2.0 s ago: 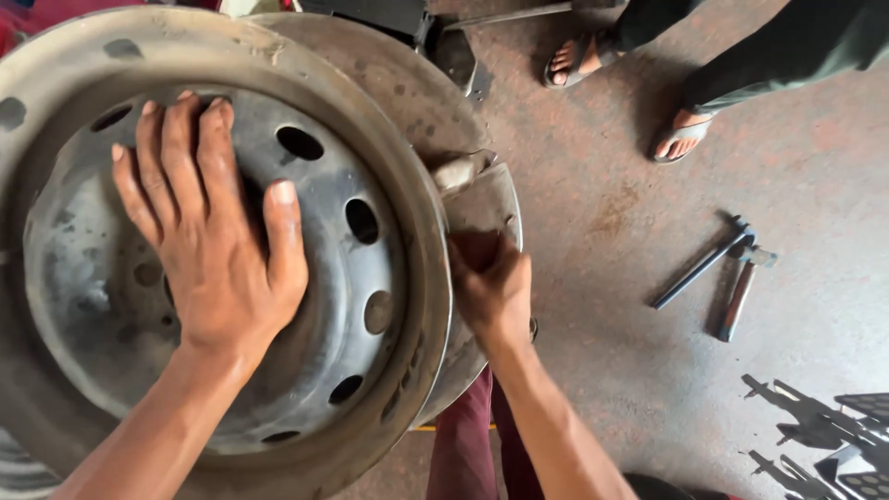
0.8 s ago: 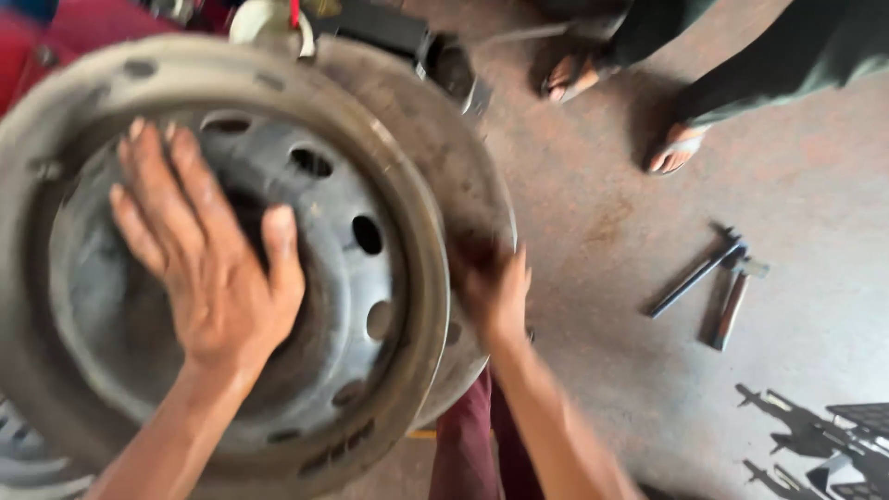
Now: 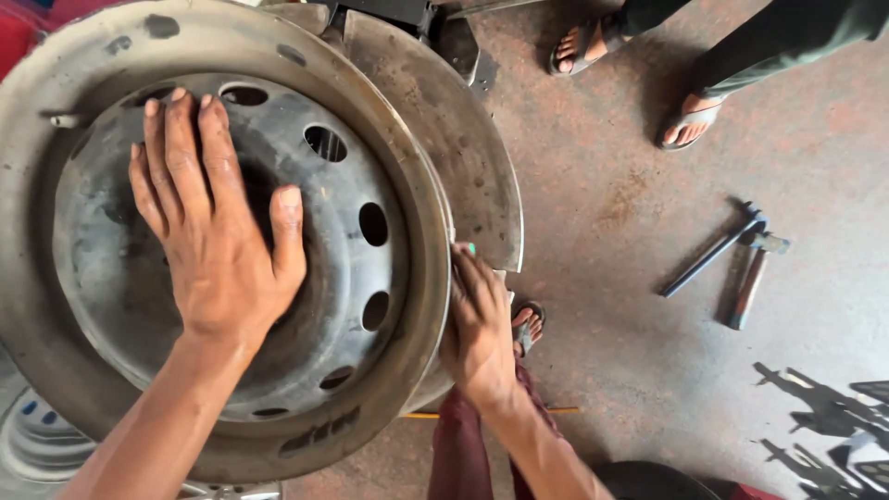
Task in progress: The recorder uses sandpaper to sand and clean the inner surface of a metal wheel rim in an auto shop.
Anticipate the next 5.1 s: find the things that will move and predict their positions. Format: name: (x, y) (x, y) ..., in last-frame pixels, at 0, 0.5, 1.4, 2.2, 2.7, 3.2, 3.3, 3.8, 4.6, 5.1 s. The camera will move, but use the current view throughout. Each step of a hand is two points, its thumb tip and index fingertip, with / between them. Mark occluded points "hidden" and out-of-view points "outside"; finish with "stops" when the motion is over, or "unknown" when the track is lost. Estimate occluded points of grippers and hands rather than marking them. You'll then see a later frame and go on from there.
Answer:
grey steel wheel rim: (211, 239) (214, 232) (198, 236) (191, 236) (175, 192) (161, 151) (184, 221) (205, 230) (185, 243) (204, 242)
piece of sandpaper: (465, 254) (469, 211) (461, 163) (460, 150) (462, 213) (460, 202) (460, 200) (457, 186) (455, 210) (454, 202)
left hand: (295, 187)/(208, 107) (292, 173)/(206, 106) (288, 157)/(199, 66) (292, 173)/(205, 78) unknown
right hand: (443, 307)/(443, 262) (444, 272)/(437, 217) (442, 223)/(436, 182) (435, 164)/(449, 157) (459, 253)/(482, 234) (473, 137)/(491, 125) (456, 137)/(471, 127) (431, 191)/(443, 169) (428, 201)/(447, 178) (428, 206)/(446, 191)

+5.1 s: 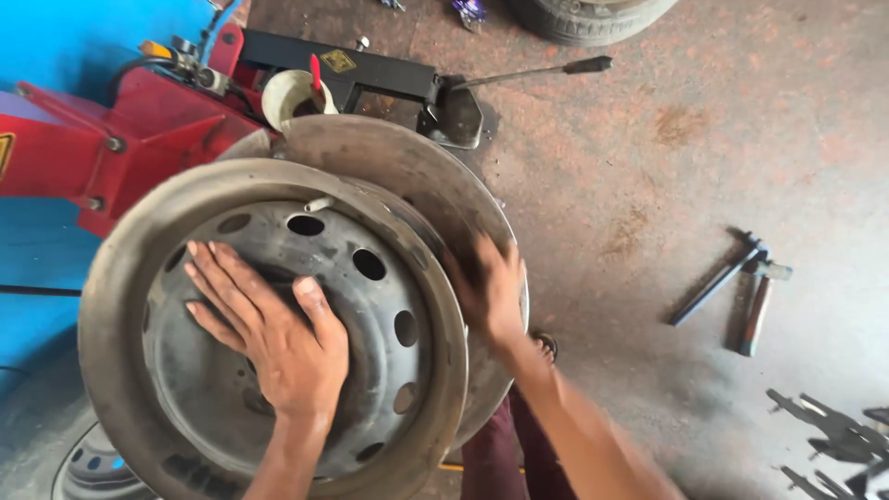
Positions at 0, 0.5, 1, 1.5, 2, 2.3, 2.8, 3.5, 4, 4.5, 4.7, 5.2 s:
grey steel wheel rim: (272, 340) (269, 327) (275, 332) (290, 333) (279, 332) (273, 331) (266, 329) (259, 325) (243, 337) (246, 322) (253, 329) (267, 324)
piece of sandpaper: (469, 260) (479, 315) (458, 238) (485, 267) (472, 257) (467, 253) (461, 240) (452, 229) (452, 237) (449, 237) (381, 176) (569, 276)
left hand: (302, 272)/(208, 244) (314, 273)/(234, 232) (327, 286)/(257, 233) (353, 301)/(275, 238) (383, 269)/(317, 222) (381, 273)/(322, 223) (383, 287)/(323, 233) (391, 336)/(306, 274) (386, 355)/(308, 289) (401, 234)/(285, 250) (425, 242)/(301, 258) (440, 265)/(327, 261)
right hand: (447, 266)/(462, 250) (462, 314)/(474, 286) (447, 256)/(472, 228) (455, 248)/(470, 228) (450, 269)/(474, 244) (452, 272)/(472, 248) (441, 246)/(459, 225) (434, 241)/(451, 224) (427, 235)/(446, 202) (424, 237)/(436, 212) (380, 193)/(391, 162) (556, 274)/(566, 275)

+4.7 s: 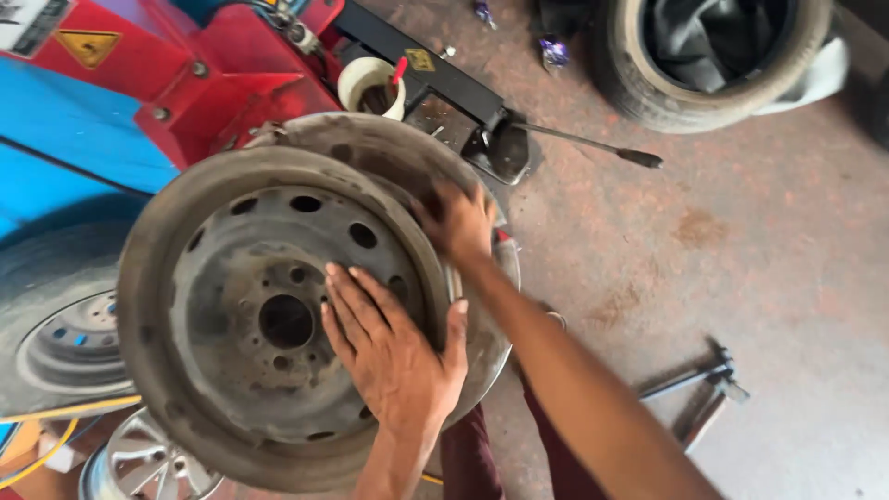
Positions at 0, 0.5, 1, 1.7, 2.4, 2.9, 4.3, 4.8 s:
grey steel wheel rim: (288, 319) (297, 314) (261, 329) (118, 359) outside (215, 346) (295, 337) (298, 320)
piece of sandpaper: (433, 203) (562, 356) (679, 342) (613, 410) (273, 416) (359, 462) (456, 358) (460, 334)
left hand: (455, 299)/(347, 271) (458, 320)/(365, 278) (422, 332)/(393, 293) (234, 377)/(223, 367) outside (45, 229)/(77, 242) (423, 343)/(420, 275) (426, 367)/(405, 277)
right hand: (426, 218)/(446, 194) (551, 349)/(558, 353) (660, 329)/(673, 334) (598, 399)/(609, 405) (247, 422)/(265, 384) (348, 442)/(341, 439) (441, 346)/(453, 345) (440, 319)/(453, 327)

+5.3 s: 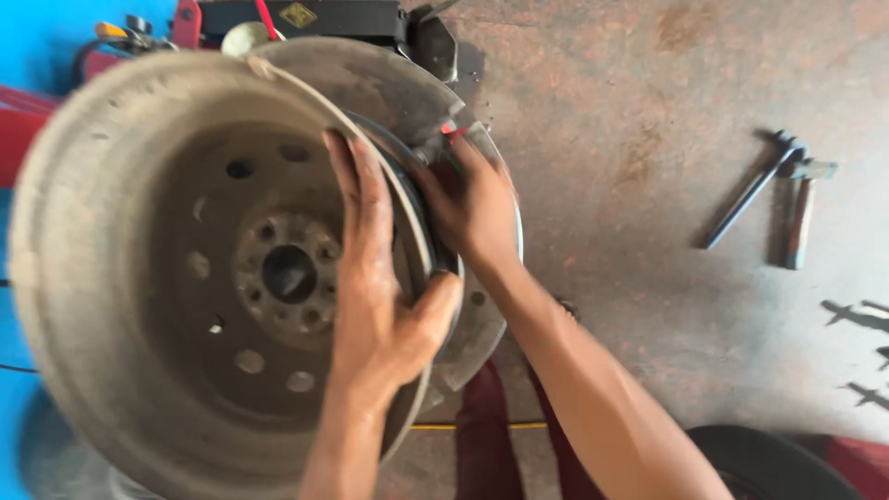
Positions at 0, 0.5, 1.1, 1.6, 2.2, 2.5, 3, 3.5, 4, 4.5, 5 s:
grey steel wheel rim: (233, 275) (236, 274) (245, 284) (244, 286) (223, 279) (201, 286) (193, 259) (185, 267) (170, 277) (157, 257) (166, 281)
piece of sandpaper: (446, 175) (483, 284) (466, 270) (454, 239) (455, 254) (444, 292) (454, 265) (417, 151) (436, 192) (427, 174) (441, 228)
left hand: (447, 276)/(353, 146) (449, 259)/(366, 140) (444, 234)/(357, 138) (440, 235)/(351, 145) (441, 277)/(380, 169) (427, 271)/(349, 152) (422, 301)/(370, 160) (421, 307)/(370, 179) (415, 316)/(369, 189) (408, 316)/(363, 189) (411, 320)/(361, 199)
right hand: (429, 182)/(450, 172) (452, 253)/(469, 236) (440, 276)/(466, 239) (447, 250)/(474, 220) (431, 247)/(460, 215) (430, 301)/(454, 262) (431, 245)/(451, 223) (407, 177)/(429, 155) (409, 178)/(435, 143) (408, 192)/(430, 151) (417, 221)/(452, 184)

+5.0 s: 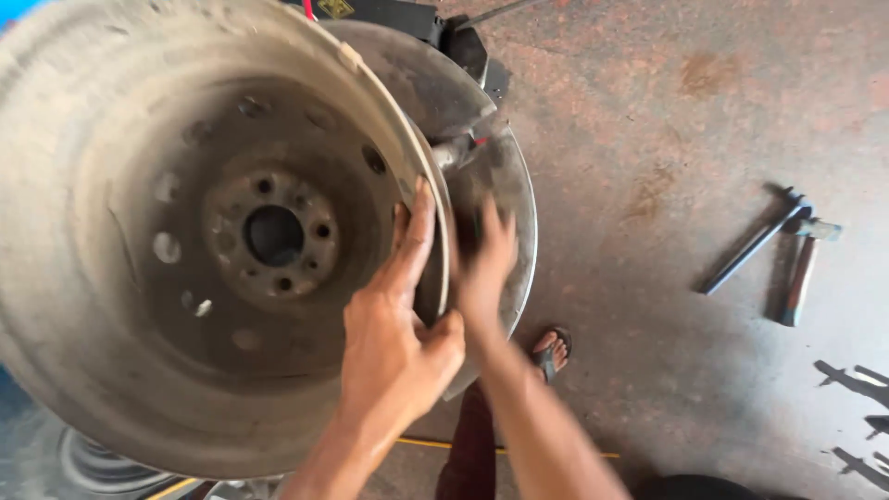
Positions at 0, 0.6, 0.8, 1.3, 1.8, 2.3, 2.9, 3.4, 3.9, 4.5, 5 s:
grey steel wheel rim: (215, 236) (207, 242) (183, 246) (193, 255) (198, 233) (212, 234) (207, 229) (218, 237) (186, 228) (187, 224) (216, 205)
piece of sandpaper: (468, 233) (466, 254) (456, 255) (428, 152) (456, 185) (389, 100) (451, 184) (460, 195) (588, 205) (443, 206) (462, 217)
left hand: (443, 317)/(421, 185) (434, 317)/(409, 185) (425, 323)/(397, 194) (434, 340)/(413, 217) (432, 328)/(417, 201) (439, 327)/(418, 204) (438, 323)/(415, 206) (438, 323)/(416, 202) (430, 339)/(410, 211) (433, 241)/(361, 193) (430, 260)/(381, 204)
right hand: (445, 223)/(486, 191) (452, 247)/(475, 213) (440, 254)/(461, 220) (420, 178)/(442, 146) (429, 166)/(434, 134) (390, 121)/(407, 88) (434, 191)/(457, 147) (438, 202)/(456, 168) (592, 211)/(582, 208) (426, 214)/(430, 197) (444, 204)/(454, 199)

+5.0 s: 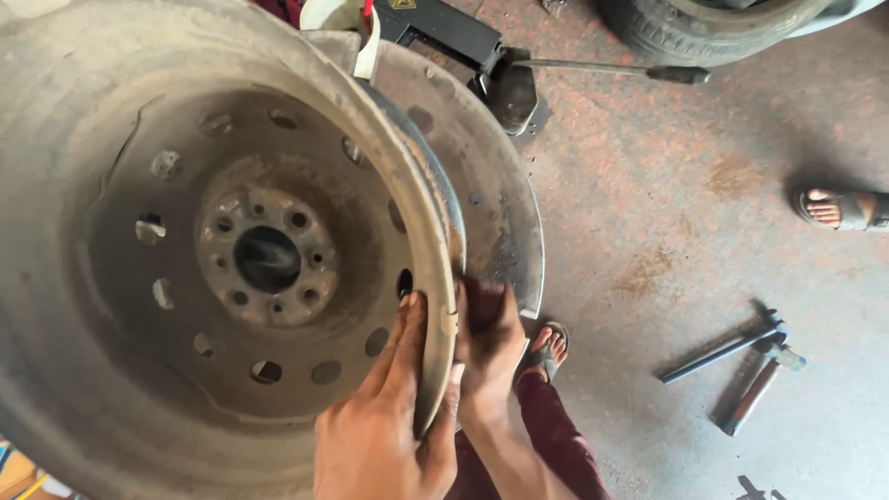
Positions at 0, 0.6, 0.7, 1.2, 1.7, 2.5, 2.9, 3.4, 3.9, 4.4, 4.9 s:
grey steel wheel rim: (219, 257) (203, 266) (212, 271) (190, 263) (190, 274) (203, 279) (200, 306) (182, 314) (194, 300) (168, 293) (178, 300)
piece of sandpaper: (483, 301) (480, 311) (481, 242) (479, 266) (441, 148) (479, 272) (470, 328) (469, 237) (474, 290) (462, 219) (461, 286)
left hand: (452, 380)/(413, 297) (449, 383)/(412, 305) (450, 386)/(415, 304) (446, 385)/(411, 301) (448, 397)/(409, 303) (449, 398)/(410, 319) (451, 399)/(420, 326) (444, 408)/(417, 331) (442, 418)/(418, 329) (440, 421)/(414, 330) (440, 421)/(410, 341)
right hand: (468, 282)/(480, 279) (462, 279)/(478, 276) (452, 232)/(467, 230) (454, 240)/(468, 220) (425, 174)/(445, 168) (462, 288)/(491, 265) (452, 305)/(461, 298) (451, 243)/(466, 230) (455, 271)/(468, 257) (448, 227)/(466, 207) (445, 290)/(466, 269)

